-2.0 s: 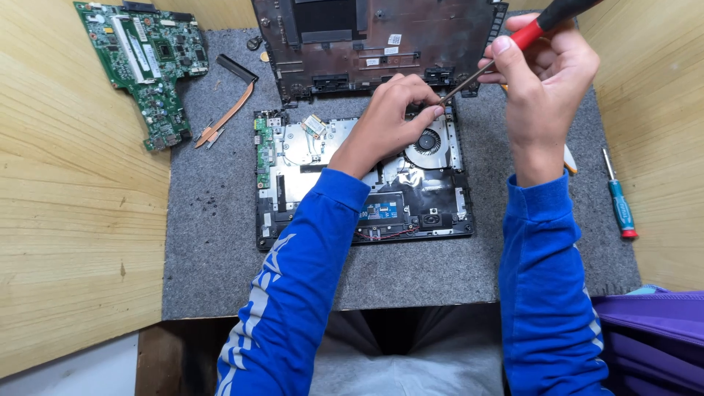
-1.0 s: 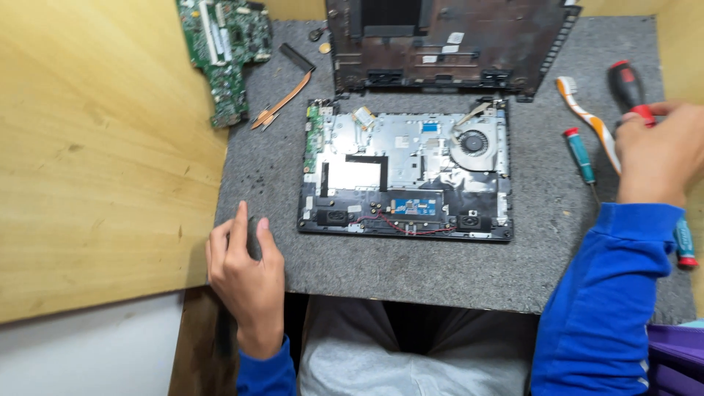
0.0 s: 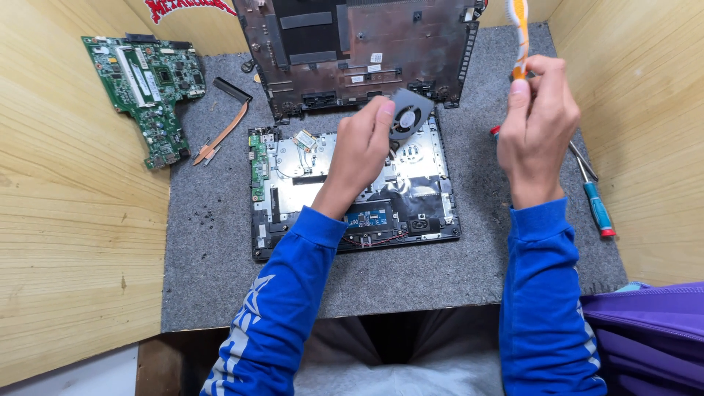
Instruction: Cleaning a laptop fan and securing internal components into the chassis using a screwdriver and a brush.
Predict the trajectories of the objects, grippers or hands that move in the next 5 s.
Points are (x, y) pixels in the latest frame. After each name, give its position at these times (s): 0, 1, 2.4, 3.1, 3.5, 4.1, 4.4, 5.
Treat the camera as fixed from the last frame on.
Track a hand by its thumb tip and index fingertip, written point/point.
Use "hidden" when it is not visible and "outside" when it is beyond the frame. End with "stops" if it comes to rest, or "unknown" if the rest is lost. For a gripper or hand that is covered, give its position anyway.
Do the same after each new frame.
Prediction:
silver laptop cooling fan: (407, 117) (375, 90) (362, 85) (372, 131) (372, 139) (376, 150) (382, 142) (378, 133)
orange and white toothbrush: (520, 66) (419, 119) (451, 111) (456, 194) (453, 185) (483, 221) (482, 230) (471, 195)
left hand: (390, 107)/(391, 132) (366, 99)/(364, 74) (353, 94)/(337, 54) (357, 124)/(385, 104) (364, 130)/(389, 117) (371, 131)/(393, 125) (374, 129)/(397, 108) (367, 119)/(383, 99)
right hand: (519, 85)/(520, 74) (421, 120)/(416, 114) (450, 114)/(448, 108) (460, 196)/(472, 204) (449, 191)/(463, 200) (467, 232)/(482, 244) (472, 240)/(482, 247) (459, 202)/(471, 213)

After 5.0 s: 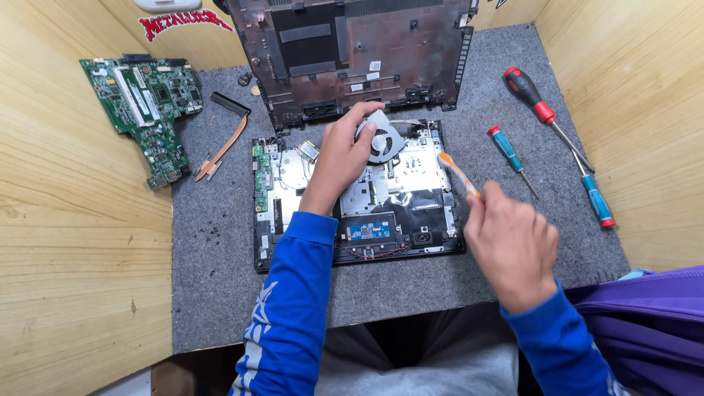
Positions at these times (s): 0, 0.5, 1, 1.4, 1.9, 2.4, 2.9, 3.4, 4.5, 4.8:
silver laptop cooling fan: (381, 139) (377, 133) (376, 131) (369, 127) (373, 126) (369, 128) (375, 128) (379, 130) (448, 158) (469, 118)
orange and white toothbrush: (476, 196) (423, 207) (438, 185) (416, 190) (449, 195) (425, 209) (460, 210) (466, 203) (529, 112) (529, 112)
left hand: (370, 126)/(384, 105) (359, 122)/(354, 102) (360, 122)/(354, 102) (355, 117)/(350, 101) (358, 118)/(355, 102) (359, 117)/(357, 103) (362, 117)/(360, 100) (369, 119)/(372, 102) (440, 160)/(448, 157) (430, 152)/(441, 140)
right hand: (465, 203)/(476, 213) (421, 205)/(434, 214) (436, 192)/(447, 202) (419, 196)/(434, 199) (442, 201)/(458, 205) (431, 208)/(444, 209) (462, 218)/(481, 223) (459, 217)/(475, 222) (445, 141)/(443, 136) (479, 128)/(495, 112)

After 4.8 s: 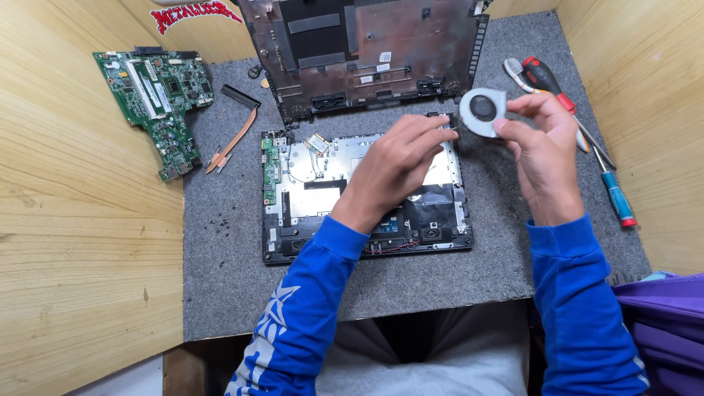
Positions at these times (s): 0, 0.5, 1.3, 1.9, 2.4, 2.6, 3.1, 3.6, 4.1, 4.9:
red and black screwdriver: (565, 103) (565, 103) (565, 103) (557, 104) (525, 31) (413, 78) (321, 117) (320, 131) (323, 131) (313, 134)
silver laptop cooling fan: (483, 111) (513, 90) (492, 88) stops
orange and white toothbrush: (539, 95) (539, 95) (553, 103) (533, 99) (519, 102) stops
open laptop chassis: (364, 188) (364, 188) (406, 211) (420, 210) (428, 186) (430, 191) (434, 196) stops
left hand: (441, 147)/(453, 135) (371, 159)/(355, 145) (395, 240)/(354, 200) (390, 203)/(380, 155) (366, 150)/(355, 115) (321, 134)/(341, 118) (340, 156)/(352, 149) (346, 165)/(354, 163) (347, 169)/(354, 161) (346, 162)/(354, 150)
right hand: (493, 122)/(511, 105) (509, 115)/(511, 99) (550, 114)/(567, 96) (552, 102)/(560, 75) (550, 44)/(614, 18) (445, 64)/(470, 34) (342, 108)/(364, 81) (341, 121)/(359, 95) (341, 125)/(359, 99) (335, 133)/(331, 111)

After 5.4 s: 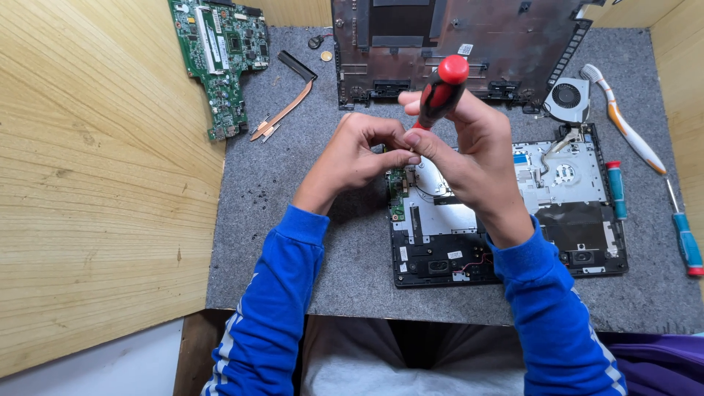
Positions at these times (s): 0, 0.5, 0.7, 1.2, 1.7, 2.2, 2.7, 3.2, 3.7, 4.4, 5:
red and black screwdriver: (424, 124) (438, 123) (436, 120) (367, 121) (388, 140) (472, 102) (502, 94) (499, 98) (500, 99) (505, 97) (472, 101)
left hand: (422, 158)/(399, 161) (423, 157)/(420, 155) (425, 159)/(412, 150) (421, 154)/(388, 155) (419, 153)/(400, 160) (404, 139)/(410, 130) (402, 131)/(407, 130) (357, 139)/(342, 148) (385, 168)/(377, 137) (369, 145)/(366, 143) (368, 135)/(373, 134)
right hand: (405, 133)/(413, 107) (410, 128)/(421, 71) (410, 134)/(421, 77) (395, 152)/(404, 109) (378, 163)/(393, 123) (452, 110)/(456, 92) (481, 102)/(478, 82) (482, 109)/(476, 90) (482, 110)/(475, 92) (479, 110)/(482, 91) (447, 112)/(465, 87)

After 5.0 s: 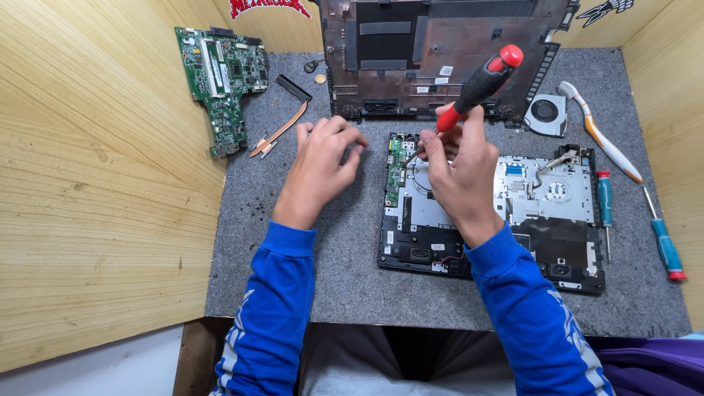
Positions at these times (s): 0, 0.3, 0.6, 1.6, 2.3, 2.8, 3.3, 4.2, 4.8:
red and black screwdriver: (448, 119) (446, 119) (435, 120) (413, 122) (418, 117) (417, 121) (423, 122) (436, 128) (423, 123)
left hand: (357, 151)/(363, 150) (378, 153)/(394, 152) (398, 163)/(406, 158) (406, 160)/(414, 155) (411, 157)/(420, 145) (412, 156)/(404, 155) (415, 156)/(408, 154) (411, 158)/(414, 158) (406, 156)/(404, 152)
right hand: (426, 129)/(441, 107) (422, 129)/(437, 106) (415, 132)/(425, 107) (400, 135)/(402, 114) (409, 124)/(408, 80) (401, 132)/(400, 114) (407, 130)/(402, 104) (406, 126)/(431, 88) (399, 136)/(415, 97)

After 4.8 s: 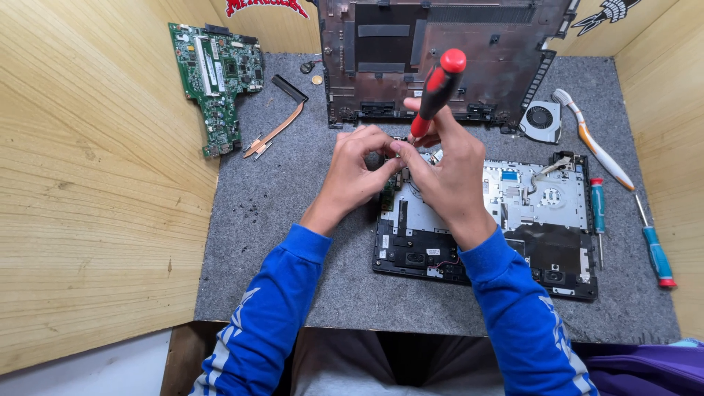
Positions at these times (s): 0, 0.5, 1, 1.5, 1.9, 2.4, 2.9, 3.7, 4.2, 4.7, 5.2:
red and black screwdriver: (420, 125) (434, 118) (467, 106) (431, 125) (426, 131) (405, 148) (402, 152) (391, 167) (404, 163) (400, 162) (391, 163)
left hand: (402, 159)/(400, 155) (390, 153)/(397, 146) (399, 162)/(399, 158) (339, 156)/(343, 154) (329, 151)/(337, 152) (375, 164)/(389, 164) (386, 196)/(394, 190) (397, 199)/(401, 194) (403, 203)/(398, 194) (394, 193)/(399, 185) (401, 197)/(397, 186)
right hand: (396, 139)/(412, 100) (414, 141)/(431, 88) (430, 125)/(470, 77) (406, 153)/(434, 105) (404, 156)/(429, 112) (388, 172)/(409, 127) (382, 176)/(400, 133) (389, 176)/(377, 166) (388, 175)/(379, 141) (386, 170)/(377, 132) (382, 179)/(382, 142)

